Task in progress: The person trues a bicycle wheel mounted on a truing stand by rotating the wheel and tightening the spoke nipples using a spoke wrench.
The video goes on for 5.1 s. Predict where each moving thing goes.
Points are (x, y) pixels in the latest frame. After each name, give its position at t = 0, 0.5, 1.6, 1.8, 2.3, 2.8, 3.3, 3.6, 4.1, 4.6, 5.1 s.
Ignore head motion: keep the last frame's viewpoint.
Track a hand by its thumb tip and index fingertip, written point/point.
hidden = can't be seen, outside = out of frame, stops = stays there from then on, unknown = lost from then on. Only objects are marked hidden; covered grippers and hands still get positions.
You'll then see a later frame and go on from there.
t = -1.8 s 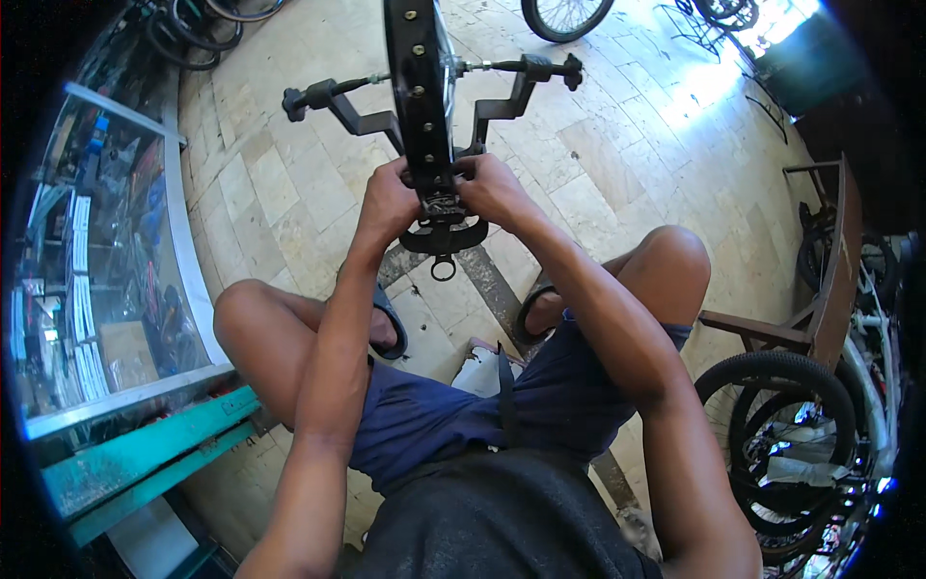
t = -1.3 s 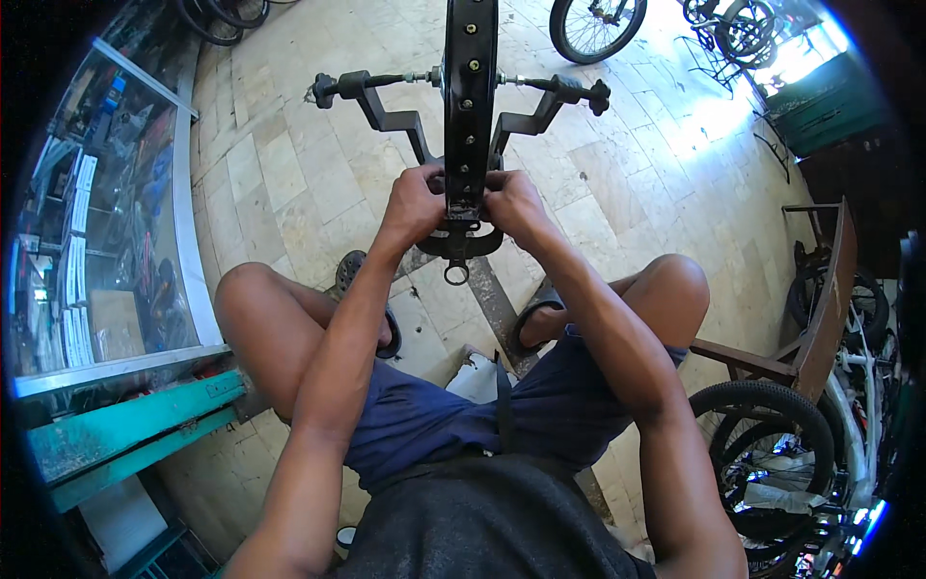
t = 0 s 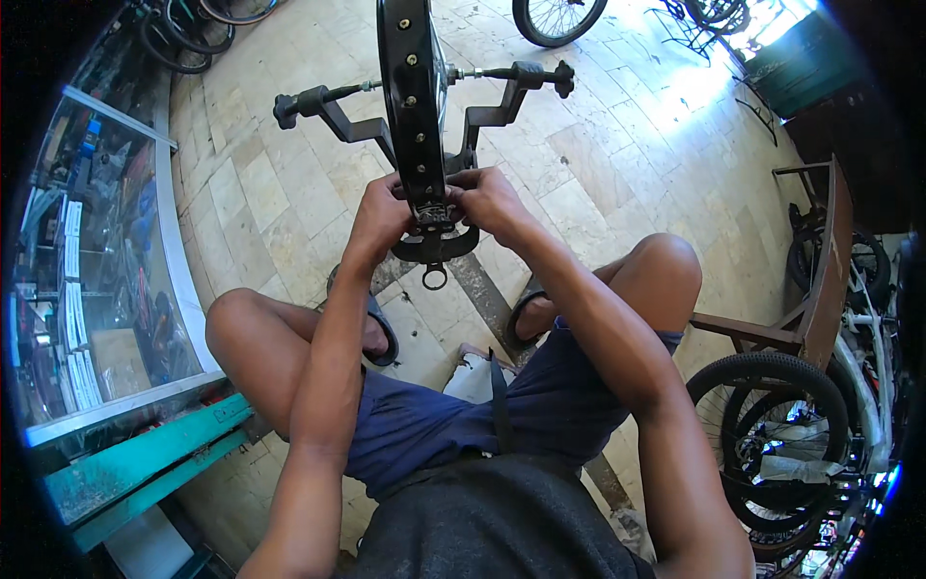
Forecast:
left hand: (439, 197)/(438, 195) (436, 195)/(430, 201) (425, 201)/(420, 203) (440, 199)/(433, 199) (438, 200)/(429, 194) (421, 206)/(427, 197) (420, 205)/(428, 198) (424, 202)/(426, 200) (416, 204)/(411, 199) (434, 201)/(429, 205) (424, 200)/(427, 195)
right hand: (442, 194)/(448, 203) (437, 190)/(446, 195) (445, 194)/(446, 192) (446, 193)/(447, 189) (444, 192)/(440, 188) (443, 197)/(444, 198) (442, 183)/(443, 185) (445, 192)/(446, 192) (432, 196)/(428, 187) (439, 198)/(439, 198) (441, 195)/(442, 192)

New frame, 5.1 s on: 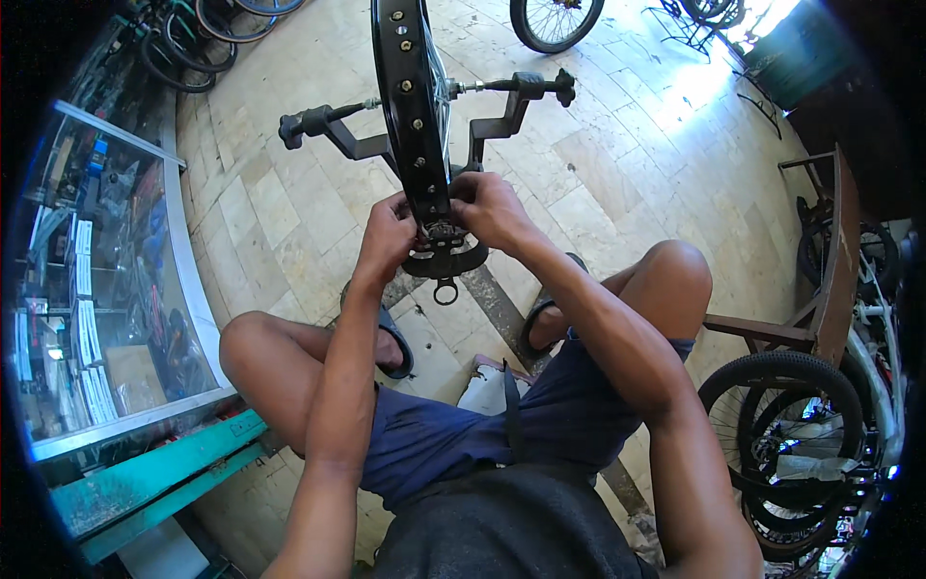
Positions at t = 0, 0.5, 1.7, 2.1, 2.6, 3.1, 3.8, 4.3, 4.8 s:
small round metal spoke wrench: (450, 208) (450, 209) (449, 204) hidden hidden hidden (454, 208) (453, 171) (451, 205)
right hand: (450, 209)/(450, 205) (451, 214)/(448, 213) (453, 208)/(449, 209) (456, 210)/(449, 211) (455, 213)/(454, 216) (455, 213)/(454, 216) (457, 213)/(450, 213) (473, 177)/(467, 182) (467, 203)/(461, 209)

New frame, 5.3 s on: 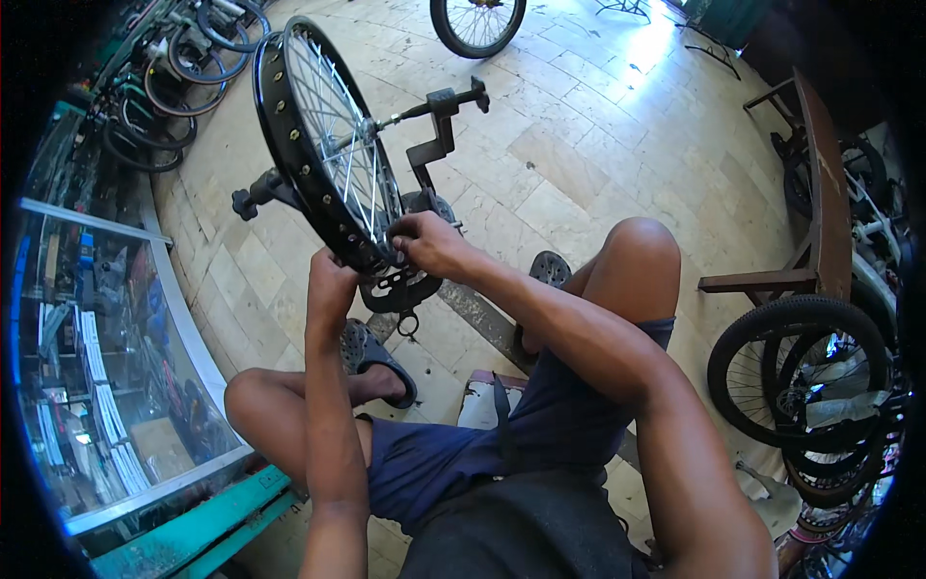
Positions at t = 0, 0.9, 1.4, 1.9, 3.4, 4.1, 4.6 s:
black bicycle wheel with silver spokes: (331, 145) (351, 140) (350, 140) (348, 144) (345, 145) (337, 144) (336, 143)
small round metal spoke wrench: (395, 249) hidden hidden hidden hidden (394, 227) (391, 236)
left hand: (369, 261)/(370, 248) (383, 259)/(386, 240) (383, 258)/(387, 238) (386, 257)/(386, 243) (388, 261)/(390, 264) (379, 258)/(381, 248) (379, 256)/(381, 250)

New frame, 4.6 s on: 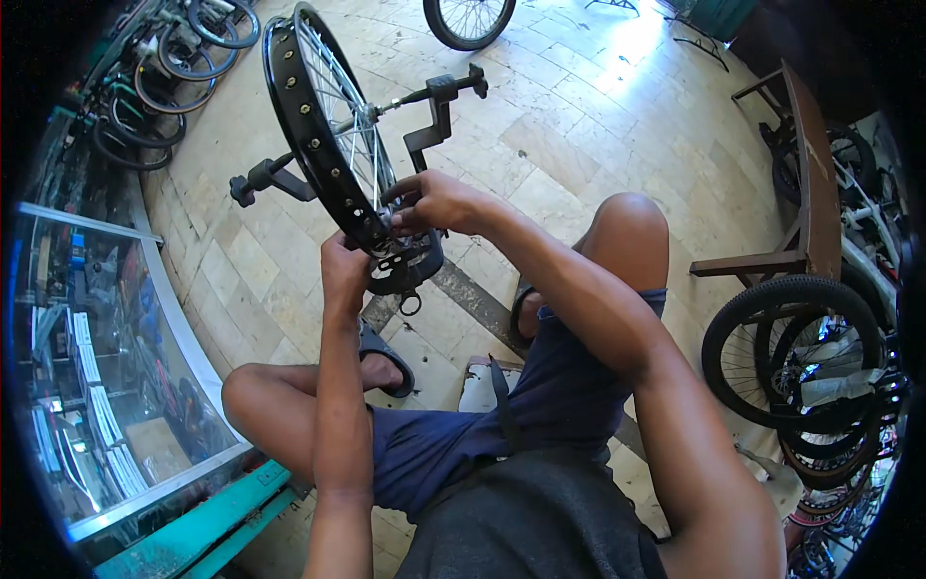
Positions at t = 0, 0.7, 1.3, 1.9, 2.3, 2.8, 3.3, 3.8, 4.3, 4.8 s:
black bicycle wheel with silver spokes: (336, 127) (331, 127) (330, 126) (332, 129) (333, 128) (336, 128) (335, 129) (345, 127) (356, 123) (335, 128)
left hand: (379, 239)/(381, 233) (379, 232)/(379, 230) (383, 231)/(379, 231) (379, 235)/(370, 218) (383, 239)/(377, 235) (384, 242)/(380, 233) (388, 239)/(378, 225) (388, 237)/(375, 215) (393, 235)/(389, 218) (386, 237)/(388, 229)
right hand: (397, 223)/(388, 218) (387, 227)/(389, 220) (396, 219)/(400, 217) (399, 221)/(396, 213) (401, 219)/(395, 210) (402, 218)/(391, 212) (401, 222)/(392, 215) (411, 232)/(396, 221) (408, 222)/(408, 216) (420, 210)/(416, 206)

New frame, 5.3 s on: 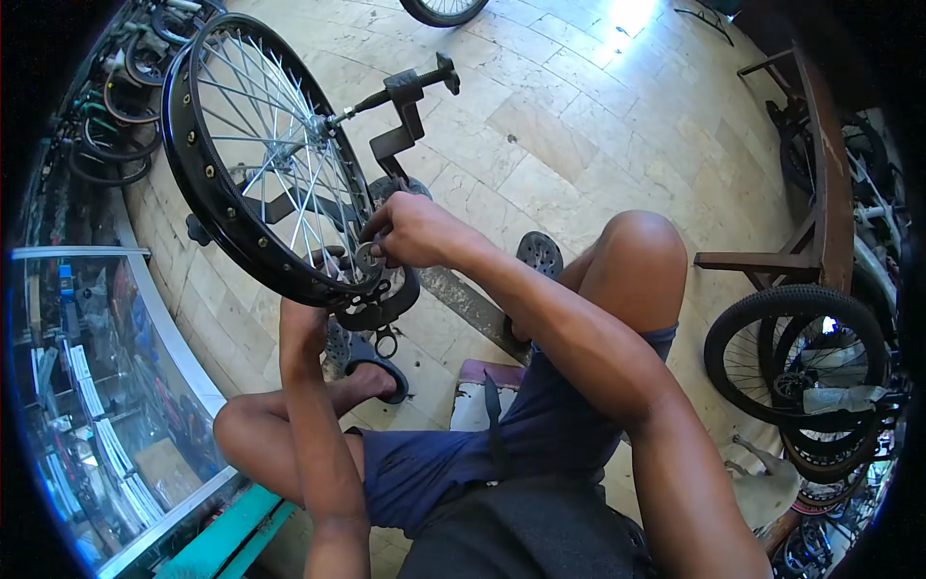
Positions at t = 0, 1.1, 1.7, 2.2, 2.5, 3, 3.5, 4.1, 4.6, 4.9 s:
black bicycle wheel with silver spokes: (275, 153) (276, 152) (286, 148) (302, 145) (313, 138) (302, 143) (283, 151) (275, 152) (285, 148) (295, 151)
small round metal spoke wrench: (369, 256) (357, 230) (371, 251) hidden hidden hidden (367, 250) (362, 262) (365, 250) hidden
left hand: (341, 266)/(341, 257) (347, 272)/(345, 257) (357, 269)/(349, 259) (355, 262)/(355, 249) (371, 251)/(367, 255) (362, 258)/(359, 258) (355, 276)/(352, 262) (341, 274)/(334, 252) (360, 266)/(356, 261) (369, 253)/(370, 251)
right hand: (384, 249)/(372, 239) (375, 228)/(373, 233) (376, 249)/(372, 250) (373, 253)/(370, 240) (377, 253)/(381, 248) (378, 249)/(382, 242) (374, 251)/(367, 242) (371, 262)/(368, 248) (377, 252)/(380, 244) (406, 281)/(406, 270)

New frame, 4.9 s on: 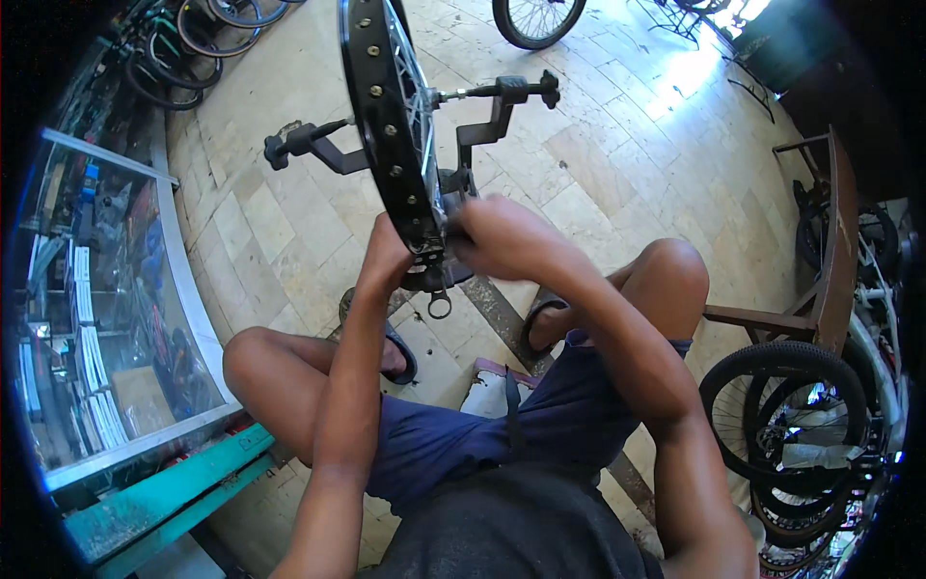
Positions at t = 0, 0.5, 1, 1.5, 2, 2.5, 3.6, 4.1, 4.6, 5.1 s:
black bicycle wheel with silver spokes: (392, 111) (395, 110) (399, 148) (415, 178) (390, 113) (385, 106) (388, 108) (404, 108) (419, 104) (419, 102)
small round metal spoke wrench: hidden hidden hidden hidden hidden (433, 194) (434, 224) hidden hidden hidden
left hand: (434, 223)/(432, 224) (436, 223)/(436, 226) (434, 217)/(433, 217) (430, 222)/(433, 221) (417, 231)/(426, 222) (416, 236)/(418, 227) (417, 236)/(416, 227) (422, 229)/(424, 228) (427, 229)/(430, 224) (431, 230)/(430, 218)
right hand: (472, 253)/(471, 245) (518, 559)/(489, 574) outside outside (470, 208)/(461, 207) (440, 201)/(442, 196) (439, 223)/(430, 214) (441, 231)/(428, 227) (446, 229)/(444, 229) (450, 221)/(444, 218)

